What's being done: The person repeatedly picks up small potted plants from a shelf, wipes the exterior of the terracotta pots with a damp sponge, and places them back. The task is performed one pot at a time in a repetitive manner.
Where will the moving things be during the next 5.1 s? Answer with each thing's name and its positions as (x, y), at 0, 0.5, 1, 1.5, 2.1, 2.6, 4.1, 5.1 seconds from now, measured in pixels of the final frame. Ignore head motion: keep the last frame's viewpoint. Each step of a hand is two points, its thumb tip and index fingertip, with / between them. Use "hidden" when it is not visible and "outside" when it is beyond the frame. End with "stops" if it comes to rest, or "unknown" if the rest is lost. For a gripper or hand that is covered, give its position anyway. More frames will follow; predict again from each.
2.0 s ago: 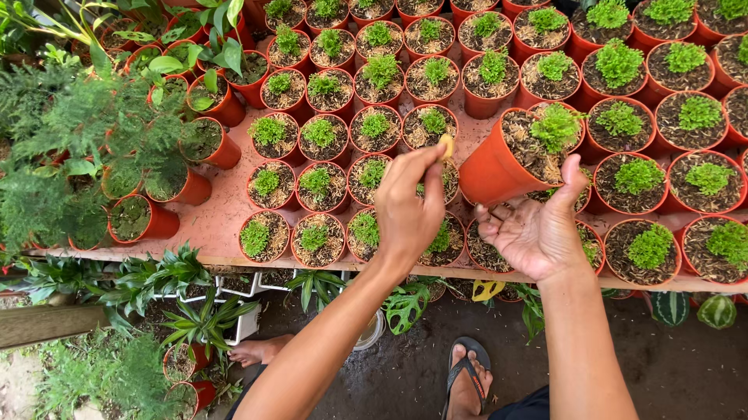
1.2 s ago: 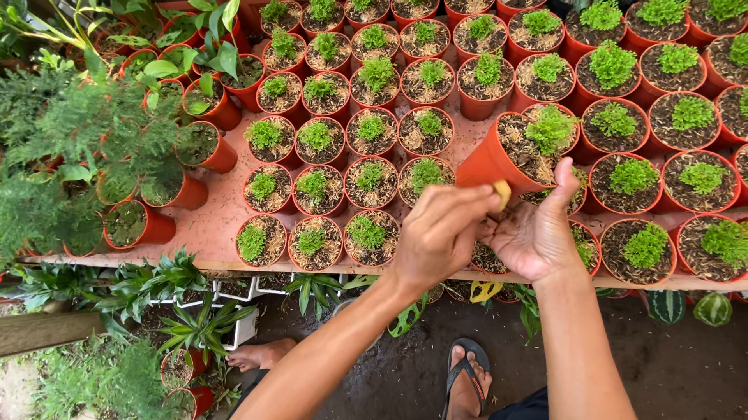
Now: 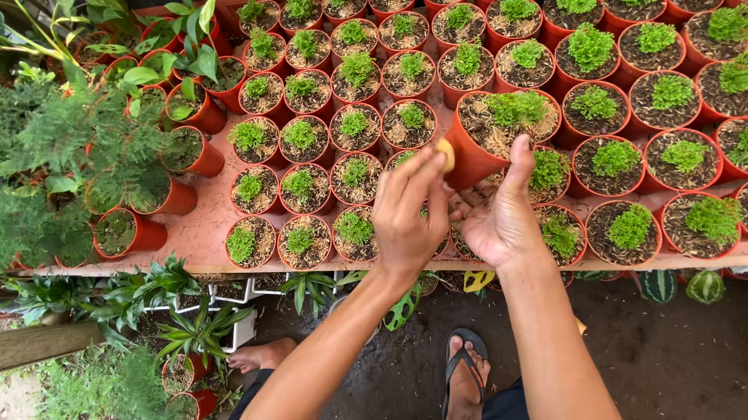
terracotta pot with small green plant: (498, 134) (485, 134) (481, 133) (479, 142) (447, 160) (421, 164) (455, 135) (456, 138)
small yellow sponge: (445, 154) (480, 175) (468, 160) (437, 137) hidden hidden (400, 138) (453, 181)
left hand: (434, 180)/(436, 158) (468, 200)/(478, 177) (454, 188)/(460, 170) (417, 166)/(428, 145) (393, 172)/(401, 147) (375, 163)/(384, 141) (401, 163)/(399, 139) (442, 191)/(440, 169)
right hand: (537, 140)/(462, 157) (519, 147)/(463, 164) (520, 146)/(460, 164) (525, 147)/(452, 179) (473, 185)/(440, 189) (437, 189)/(413, 185) (500, 133)/(443, 175) (508, 139)/(460, 180)

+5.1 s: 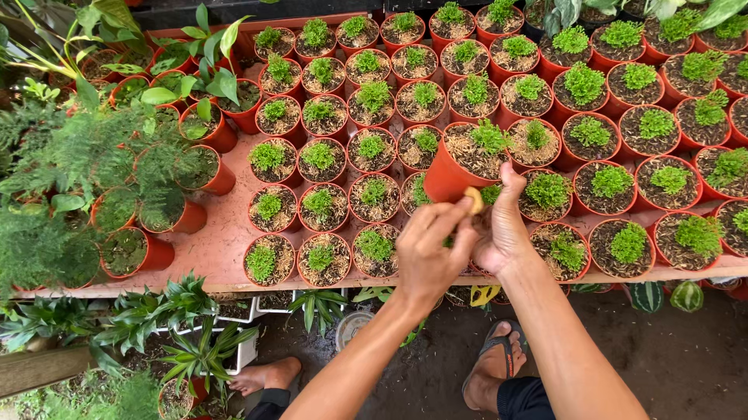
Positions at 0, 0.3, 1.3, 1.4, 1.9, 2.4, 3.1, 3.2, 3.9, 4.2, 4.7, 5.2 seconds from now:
terracotta pot with small green plant: (467, 160) (472, 158) (451, 168) (449, 167) (455, 161) (456, 164) (443, 150) (445, 146) (441, 147) (437, 153) (444, 158) (447, 160)
small yellow sponge: (473, 199) (443, 164) (364, 344) (363, 342) hidden hidden (359, 337) (360, 336) (349, 313) (367, 238) (438, 204) (422, 189)
left hand: (462, 209)/(461, 188) (446, 188)/(437, 163) (351, 359)/(356, 353) (354, 353)/(355, 349) (348, 336)/(354, 326) (348, 335)/(351, 327) (356, 339)/(356, 330) (355, 345)/(354, 335) (351, 316)/(351, 303) (369, 252)/(362, 235) (427, 220)/(432, 205) (417, 209)/(420, 194)
right hand: (517, 162)/(470, 197) (514, 160)/(466, 197) (492, 174)/(442, 205) (492, 170)/(443, 202) (500, 165)/(446, 194) (504, 164)/(445, 193) (505, 145)/(444, 175) (503, 147)/(438, 183) (496, 146)/(437, 183) (485, 149)/(433, 186) (496, 157)/(435, 191) (495, 160)/(437, 194)

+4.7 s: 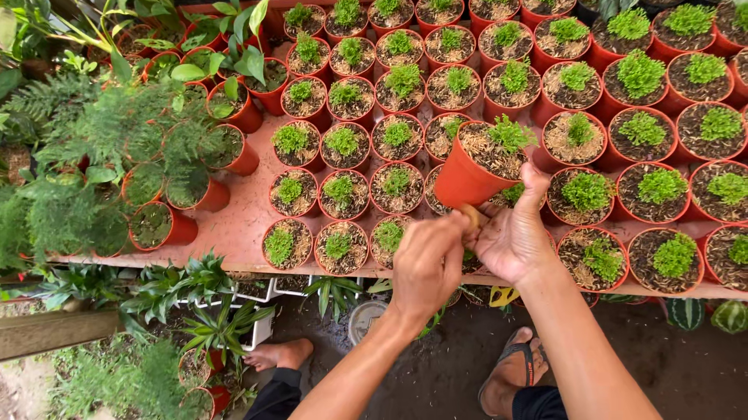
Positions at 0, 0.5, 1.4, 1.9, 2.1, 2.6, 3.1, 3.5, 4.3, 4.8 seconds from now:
terracotta pot with small green plant: (480, 163) (484, 166) (486, 160) (487, 161) (485, 166) (484, 166) (487, 168) (500, 159) stops
small yellow sponge: (470, 217) (454, 198) (469, 181) (496, 201) (460, 184) (471, 181) (435, 177) (448, 181) (495, 182) (514, 210)
left hand: (457, 232)/(463, 218) (446, 219)/(451, 204) (465, 206)/(468, 190) (466, 221)/(483, 202) (450, 198)/(458, 183) (443, 199)/(461, 182) (422, 189)/(427, 172) (433, 200)/(440, 182) (486, 199)/(491, 178) (495, 232)/(513, 213)
right hand: (540, 168)/(468, 197) (539, 171)/(470, 201) (533, 174)/(471, 192) (533, 174)/(471, 196) (530, 173)/(466, 200) (533, 174)/(465, 200) (549, 172)/(474, 204) (562, 171)/(485, 200) (554, 176)/(480, 192) (549, 176)/(491, 195)

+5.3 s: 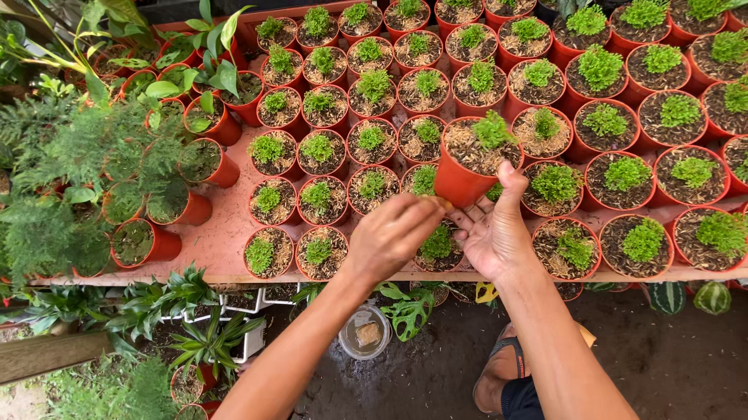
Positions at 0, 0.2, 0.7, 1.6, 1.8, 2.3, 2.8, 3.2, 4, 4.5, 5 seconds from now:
terracotta pot with small green plant: (477, 157) (471, 156) (456, 161) (461, 162) (476, 157) (482, 155) (485, 155) (484, 153) (476, 159) (485, 154) (509, 106)
small yellow sponge: (444, 205) (398, 158) (406, 159) (419, 160) (480, 200) (489, 202) (457, 193) (431, 170) (402, 184) (418, 172) (456, 128)
left hand: (429, 219)/(444, 207) (396, 179)/(394, 159) (412, 156)/(419, 151) (418, 181)/(416, 157) (454, 216)/(472, 199) (467, 218)/(480, 200) (430, 205)/(449, 194) (413, 181)/(420, 169) (397, 155)/(419, 175) (441, 151)/(426, 175) (463, 108)/(457, 133)
right hand: (512, 167)/(459, 188) (499, 171)/(456, 183) (471, 183)/(447, 185) (502, 168)/(451, 190) (518, 161)/(468, 190) (520, 168)/(478, 197) (521, 168)/(469, 189) (528, 165)/(467, 187) (505, 179)/(475, 178) (507, 179)/(481, 176) (575, 164)/(533, 173)

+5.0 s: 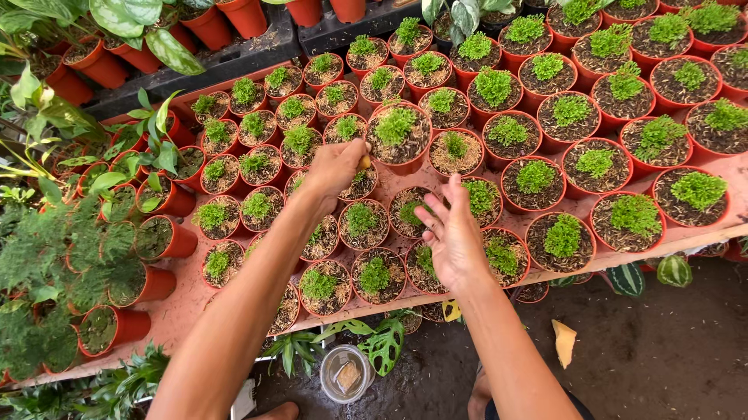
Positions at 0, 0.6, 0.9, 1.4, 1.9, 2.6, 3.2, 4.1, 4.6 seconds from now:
terracotta pot with small green plant: (399, 136) (401, 159) (404, 162) stops
small yellow sponge: (363, 163) (378, 178) (381, 178) hidden hidden hidden hidden hidden hidden
left hand: (365, 144)/(365, 168) (377, 163)/(379, 179) (380, 166)/(374, 184) (382, 168)/(372, 174) (374, 169)/(368, 174) (382, 144)/(369, 146) (399, 135)/(375, 142) (366, 139)/(375, 132) (369, 133)/(379, 127)
right hand: (456, 178)/(443, 188) (477, 180)/(448, 188) (475, 181)/(450, 189) (472, 183)/(446, 191) (470, 185)/(445, 192) (493, 175)/(477, 202) (693, 382)/(736, 392) (708, 354)/(714, 340) (667, 382)/(687, 361)

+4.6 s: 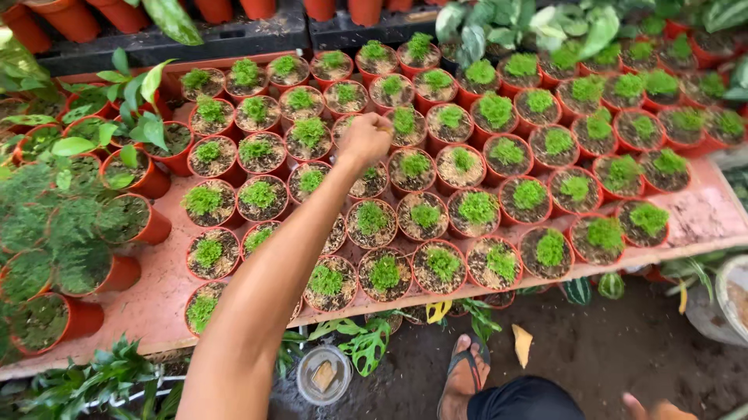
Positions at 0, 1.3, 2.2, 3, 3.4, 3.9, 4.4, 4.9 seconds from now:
small yellow sponge: hidden hidden hidden hidden (361, 114) (367, 193) (348, 192) (312, 372)
terracotta pot with small green plant: (404, 127) (404, 127) (405, 121) (400, 91) (412, 100) (415, 187) (416, 188) (403, 184)
left hand: (383, 134)/(392, 129) (381, 138)/(382, 144) (380, 130)/(375, 142) (371, 91)/(348, 102) (362, 99)/(353, 125) (375, 176)/(360, 198) (362, 175)/(358, 197) (309, 376)/(315, 362)
right hand: (614, 377)/(629, 359) (358, 313)/(335, 323) (352, 315)/(331, 317) (360, 295)/(335, 294) (472, 182)/(432, 179) (448, 192)/(407, 213) (455, 187)/(404, 214) (444, 184)/(393, 211)

